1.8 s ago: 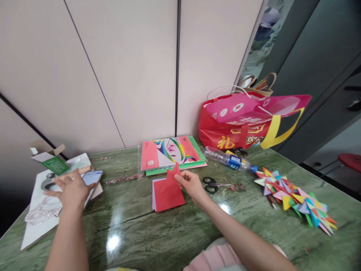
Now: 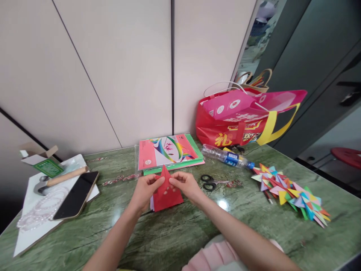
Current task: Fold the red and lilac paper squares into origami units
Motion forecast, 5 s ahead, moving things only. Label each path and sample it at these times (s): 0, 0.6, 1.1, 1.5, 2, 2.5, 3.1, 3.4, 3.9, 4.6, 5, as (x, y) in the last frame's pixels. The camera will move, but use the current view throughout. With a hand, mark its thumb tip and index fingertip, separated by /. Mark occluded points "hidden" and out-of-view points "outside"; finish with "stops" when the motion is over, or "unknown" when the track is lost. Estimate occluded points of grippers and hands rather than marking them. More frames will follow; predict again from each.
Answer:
red folded origami star: (166, 180) (166, 181) (167, 182) (171, 198) (177, 204) (171, 193) (166, 190) (166, 190) (159, 186) (162, 184) (162, 187)
left hand: (167, 179)/(166, 182) (169, 182)/(167, 188) (172, 185)/(167, 191) (177, 194)/(169, 199) (183, 199)/(172, 203) (176, 190)/(169, 198) (164, 175)/(170, 182) (166, 178)/(168, 182) (159, 175)/(161, 177) (166, 183)/(164, 173) (164, 179)/(161, 178)
right hand: (169, 181)/(170, 181) (171, 179)/(169, 180) (171, 177)/(171, 180) (173, 174)/(177, 185) (171, 178)/(177, 189) (174, 174)/(177, 185) (171, 177)/(173, 187) (168, 183)/(168, 177) (165, 194)/(162, 179) (171, 181)/(167, 178) (169, 179)/(167, 182)

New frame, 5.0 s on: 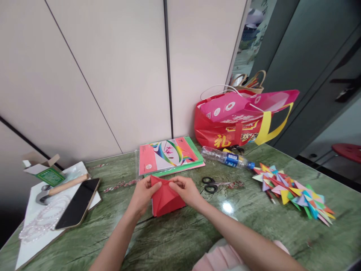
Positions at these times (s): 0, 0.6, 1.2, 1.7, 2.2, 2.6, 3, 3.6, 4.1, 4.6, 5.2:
left hand: (165, 183)/(162, 181) (168, 186)/(166, 185) (169, 183)/(171, 184) (167, 187)/(167, 186) (158, 185)/(166, 183) (159, 190)/(167, 184) (159, 192)/(168, 185) (163, 195)/(170, 184) (167, 186)/(174, 180) (166, 181)/(169, 190) (168, 185)/(171, 186)
right hand: (170, 183)/(168, 185) (168, 191)/(165, 181) (168, 189)/(167, 184) (169, 185)/(167, 184) (170, 187)/(167, 183) (170, 188)/(167, 184) (169, 189)/(166, 186) (172, 188)/(168, 187) (171, 184)/(171, 184) (172, 184)/(170, 184) (173, 181)/(169, 185)

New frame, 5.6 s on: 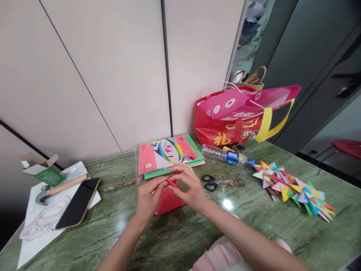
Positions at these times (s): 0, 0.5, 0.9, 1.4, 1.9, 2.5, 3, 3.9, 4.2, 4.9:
red folded origami star: (170, 184) (171, 182) (170, 181) (171, 179) (172, 179) (170, 185) (168, 187) (168, 186) (168, 190) (168, 193)
left hand: (166, 183)/(171, 180) (168, 183)/(170, 178) (168, 183)/(169, 177) (168, 184)/(170, 177) (169, 185)/(171, 179) (164, 181)/(166, 180) (166, 182)/(167, 183) (170, 188)/(169, 190) (168, 187)/(167, 187) (170, 188)/(166, 191)
right hand: (171, 186)/(169, 181) (173, 184)/(170, 179) (174, 183)/(169, 181) (175, 183)/(172, 181) (174, 183)/(169, 183) (172, 183)/(173, 178) (169, 186)/(169, 185) (170, 184)/(169, 181) (168, 188)/(169, 186) (168, 188)/(172, 191)

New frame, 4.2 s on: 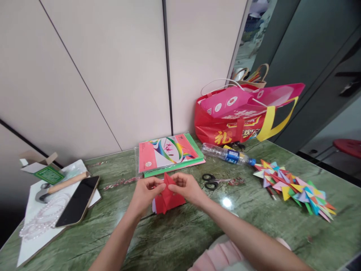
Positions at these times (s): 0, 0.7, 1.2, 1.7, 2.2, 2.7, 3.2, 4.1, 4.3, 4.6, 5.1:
red folded origami star: (168, 189) (168, 191) (167, 183) (175, 171) (184, 170) (182, 167) stops
red paper square: (173, 202) (173, 202) (173, 202) (173, 202) (169, 193) (168, 187) (167, 181) (165, 175) (166, 176) (167, 178) (167, 180)
left hand: (168, 186)/(167, 185) (170, 187)/(166, 190) (169, 183)/(166, 184) (171, 191)/(168, 184) (169, 216)/(170, 193) (169, 200)/(168, 195) (164, 181)/(164, 176) (164, 177)/(154, 162) (163, 177)/(160, 167) (163, 177)/(162, 170) (161, 176)/(159, 171)
right hand: (168, 187)/(169, 184) (168, 187)/(172, 190) (169, 186)/(171, 185) (174, 177)/(181, 179) (189, 173)/(188, 162) (183, 183)/(176, 180) (173, 183)/(171, 182) (175, 175)/(177, 179) (175, 175)/(177, 178) (175, 176)/(174, 172) (174, 178)/(172, 174)

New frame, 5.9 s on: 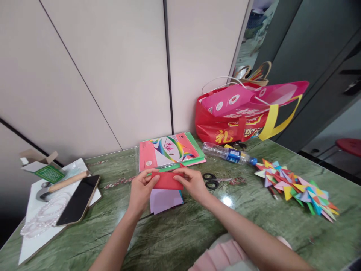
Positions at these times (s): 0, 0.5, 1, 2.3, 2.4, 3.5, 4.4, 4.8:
left hand: (161, 176)/(159, 171) (161, 176)/(159, 172) (161, 176)/(159, 171) (166, 179)/(164, 175) (166, 179)/(164, 174) (164, 179)/(163, 174) (175, 185)/(173, 178) (172, 183)/(170, 180)

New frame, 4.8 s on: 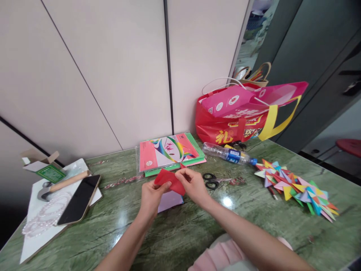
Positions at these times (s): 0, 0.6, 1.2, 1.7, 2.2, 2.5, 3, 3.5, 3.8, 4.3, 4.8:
red paper square: (170, 181) (172, 179) (171, 180) (171, 184) (172, 178) (173, 176) (173, 176) (171, 175) (170, 174) (165, 172) (169, 178)
left hand: (172, 182)/(171, 180) (168, 180)/(166, 177) (170, 182)/(167, 176) (170, 187)/(172, 170) (167, 185)/(172, 178) (166, 183)/(169, 174) (170, 184)/(169, 176) (169, 182)/(167, 173) (170, 182)/(168, 172) (165, 179)/(161, 169) (168, 184)/(166, 172)
right hand: (177, 174)/(176, 179) (178, 173)/(177, 178) (178, 173)/(177, 178) (177, 176)/(176, 180) (174, 179)/(177, 165) (172, 185)/(176, 165) (173, 185)/(175, 176) (175, 181)/(175, 175) (174, 181)/(176, 173) (182, 170)/(186, 167) (171, 186)/(173, 175)

